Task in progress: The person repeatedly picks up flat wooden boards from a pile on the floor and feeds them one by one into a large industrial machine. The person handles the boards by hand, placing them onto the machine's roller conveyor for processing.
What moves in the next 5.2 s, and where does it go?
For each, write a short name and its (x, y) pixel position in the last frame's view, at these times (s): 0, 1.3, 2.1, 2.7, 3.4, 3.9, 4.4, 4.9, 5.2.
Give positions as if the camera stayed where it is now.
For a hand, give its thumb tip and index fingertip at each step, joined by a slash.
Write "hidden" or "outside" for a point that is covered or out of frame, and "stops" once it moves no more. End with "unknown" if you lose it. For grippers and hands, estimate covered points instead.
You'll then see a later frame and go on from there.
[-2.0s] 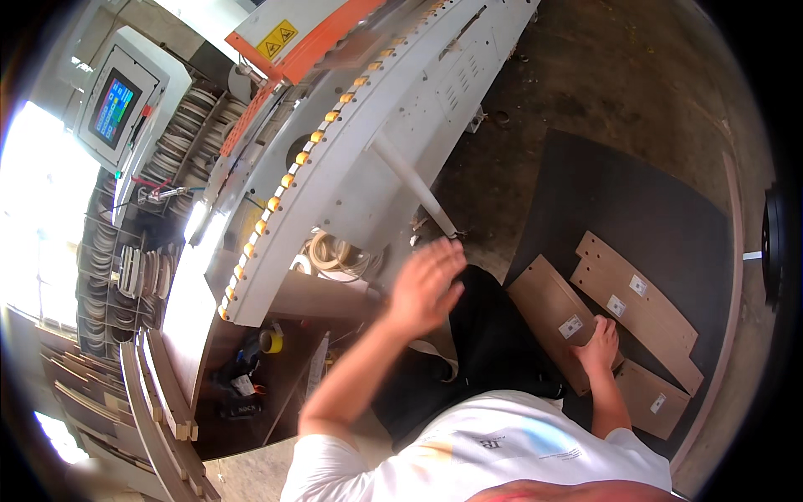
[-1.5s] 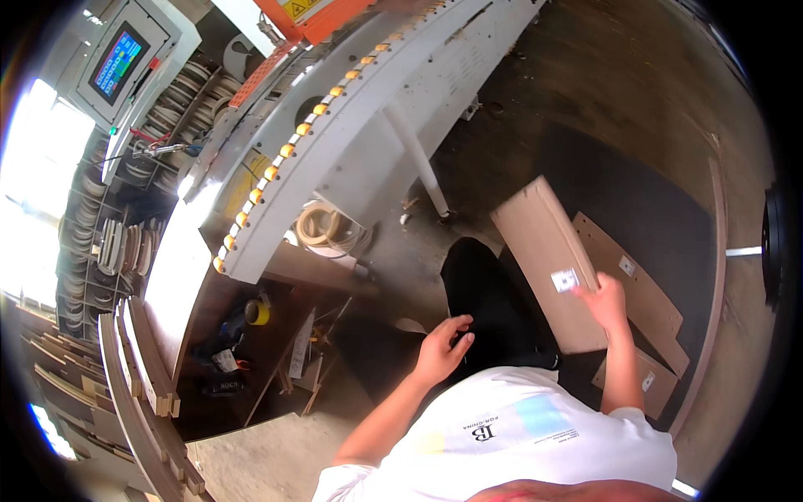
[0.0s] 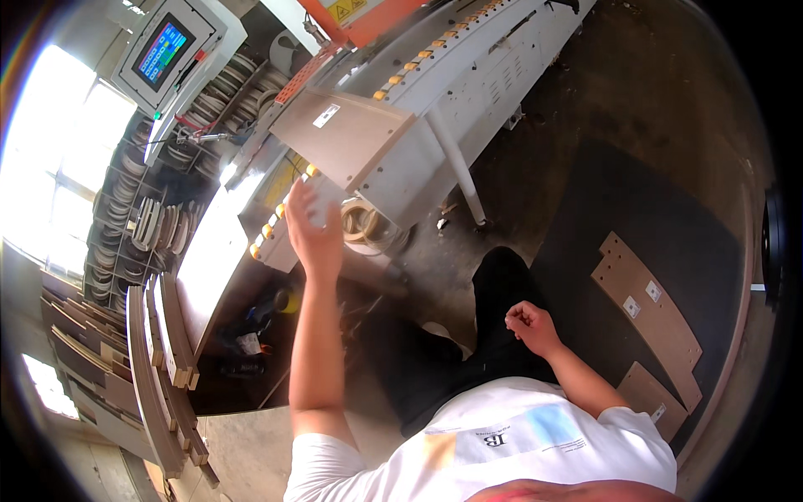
wide wooden panel: (341, 136) (414, 56) (487, 18) hidden hidden hidden hidden hidden hidden
wide wooden panel: (652, 402) (652, 402) (644, 393) (589, 342) (585, 343) (599, 242) (449, 224) (339, 142) (333, 139)
left hand: (334, 198)/(306, 174) (389, 87)/(382, 66) (518, 333)/(532, 318) (506, 340)/(518, 326) (515, 342)/(523, 324) (509, 333)/(533, 315) (442, 308)/(463, 300) (334, 193)/(344, 156) (313, 184)/(322, 143)
right hand: (507, 321)/(509, 320) (523, 329)/(527, 324) (609, 398)/(639, 355) (587, 366)/(621, 334) (596, 350)/(613, 361) (631, 244)/(620, 239) (490, 170)/(469, 183) (497, 228)/(477, 239) (499, 302)/(500, 301)

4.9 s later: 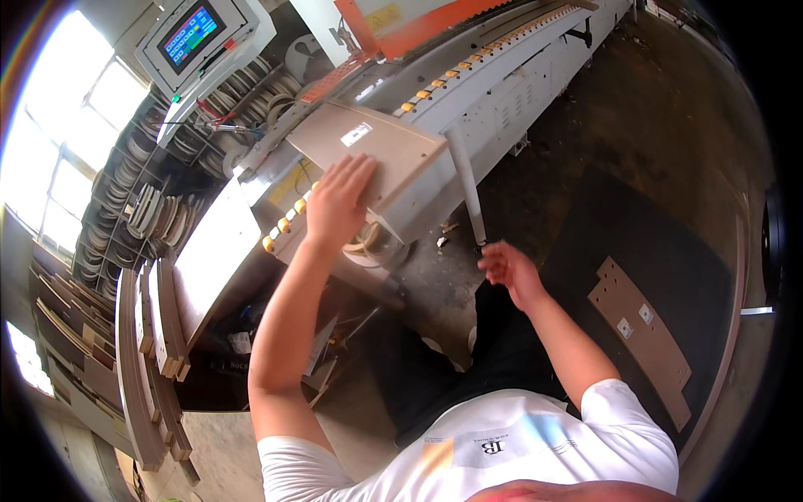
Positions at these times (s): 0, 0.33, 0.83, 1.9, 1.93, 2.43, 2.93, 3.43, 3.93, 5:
wide wooden panel: (366, 147) (359, 143) (397, 108) (483, 46) (483, 46) hidden hidden hidden hidden hidden
long narrow wooden board: (645, 354) (645, 354) (645, 354) (654, 335) (652, 331) (598, 298) (583, 299) (445, 297) (306, 178) (298, 131)
left hand: (356, 195)/(371, 160) (333, 185)/(347, 146) (380, 137)/(393, 106) (467, 338)/(470, 316) (468, 344)/(469, 324) (459, 360)/(462, 341) (488, 341)/(499, 321) (477, 313)/(482, 289) (291, 225)/(274, 199) (277, 160)/(274, 155)
right hand: (505, 244)/(485, 254) (500, 317)/(501, 316) (491, 322)/(494, 317) (616, 338)/(641, 321) (614, 334)/(639, 318) (580, 321)/(595, 294) (586, 336)/(601, 319) (507, 310)/(506, 285) (498, 322)/(498, 301) (483, 303)/(486, 287)

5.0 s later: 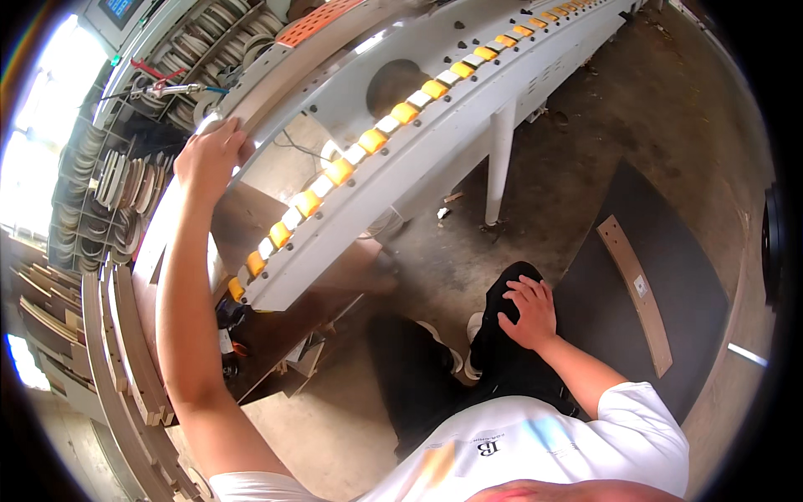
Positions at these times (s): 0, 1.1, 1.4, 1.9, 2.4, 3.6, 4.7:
long narrow wooden board: (274, 88) (342, 41) (342, 41) (342, 41) (342, 41) hidden hidden
narrow wooden board with label: (642, 292) (642, 292) (642, 292) (625, 288) (617, 296) (464, 340) (233, 114)
left hand: (243, 132)/(239, 123) (143, 441)/(95, 449) unknown
right hand: (504, 316)/(509, 298) (498, 300)/(503, 293) (544, 292)/(553, 283) (619, 337)/(650, 317) (612, 342)/(638, 332) (560, 322)/(600, 292) (480, 292)/(490, 259)

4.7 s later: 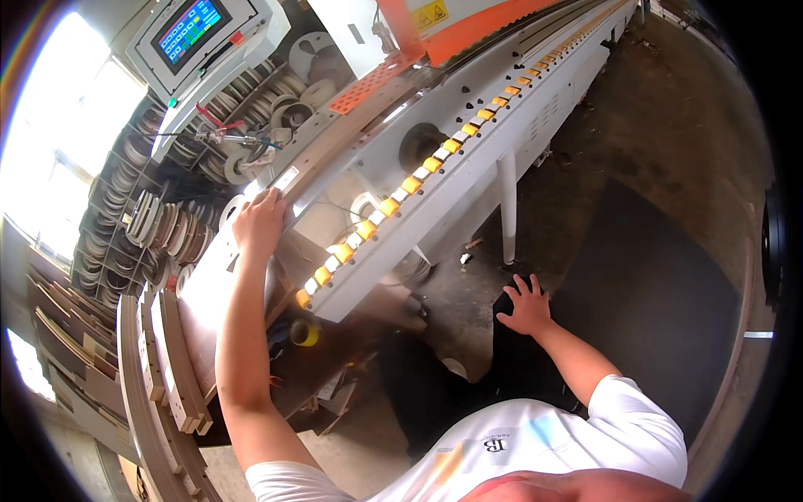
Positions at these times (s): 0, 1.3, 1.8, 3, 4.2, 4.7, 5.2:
narrow wooden board with label: (307, 163) (390, 97) hidden hidden hidden hidden hidden
narrow wooden slat: (177, 360) (177, 360) (171, 360) (284, 227) (318, 153) (357, 116) (393, 92)
left hand: (282, 203)/(276, 192) (251, 286)/(241, 276) (185, 391)/(174, 401) (264, 291)/(257, 277) (295, 189)/(283, 187) (334, 151)/(324, 145) (339, 157)/(333, 150)
right hand: (502, 318)/(510, 289) (505, 294)/(512, 278) (501, 294)/(507, 276) (502, 295)/(508, 283) (495, 292)/(505, 284) (493, 284)/(501, 283) (351, 136)/(361, 132)

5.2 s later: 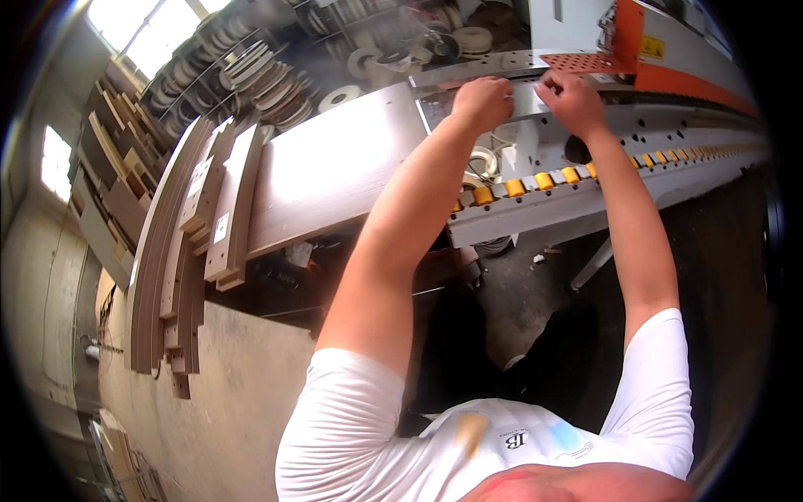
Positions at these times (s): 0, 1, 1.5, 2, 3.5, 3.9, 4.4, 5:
narrow wooden slat: (233, 201) (231, 198) (248, 183) (458, 130) (558, 86) (594, 85) hidden hidden
narrow wooden slat: hidden hidden hidden (238, 205) (238, 205) (238, 205) (236, 191) (263, 196)
left hand: (514, 103)/(509, 94) (228, 247)/(209, 251) (241, 251)/(225, 249) (392, 189)/(386, 171) (457, 116)/(462, 92) (451, 115)/(453, 106) (248, 216)/(230, 214) (263, 257)/(251, 252)
right hand: (548, 94)/(555, 96) (528, 111)/(541, 117) (525, 112)/(536, 119) (518, 115)/(528, 116) (530, 111)/(554, 91) (533, 109)/(551, 97) (535, 109)/(545, 104) (531, 111)/(535, 103)

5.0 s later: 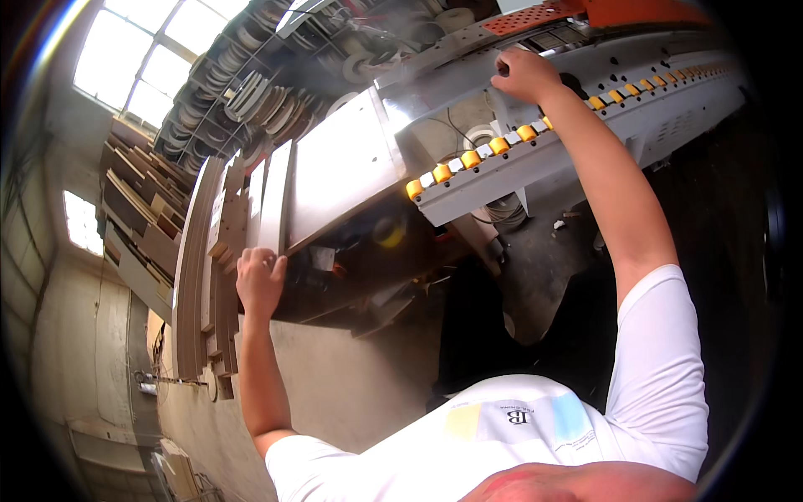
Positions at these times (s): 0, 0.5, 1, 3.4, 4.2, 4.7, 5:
narrow wooden slat: (272, 211) (385, 156) (460, 69) hidden hidden hidden hidden
narrow wooden slat: hidden (261, 227) (261, 227) (255, 219) (390, 148) (461, 69) (474, 58)
left hand: (281, 261)/(271, 259) (336, 248)/(333, 231) (411, 109)/(418, 96) (262, 258)/(250, 256) (332, 241)/(329, 218) (401, 109)/(402, 103) (423, 92)/(420, 80)
right hand: (497, 79)/(501, 69) (489, 71)/(493, 63) (481, 86)/(484, 76) (497, 73)/(499, 68) (481, 77)/(486, 74) (481, 81)/(490, 80) (480, 86)/(486, 76)

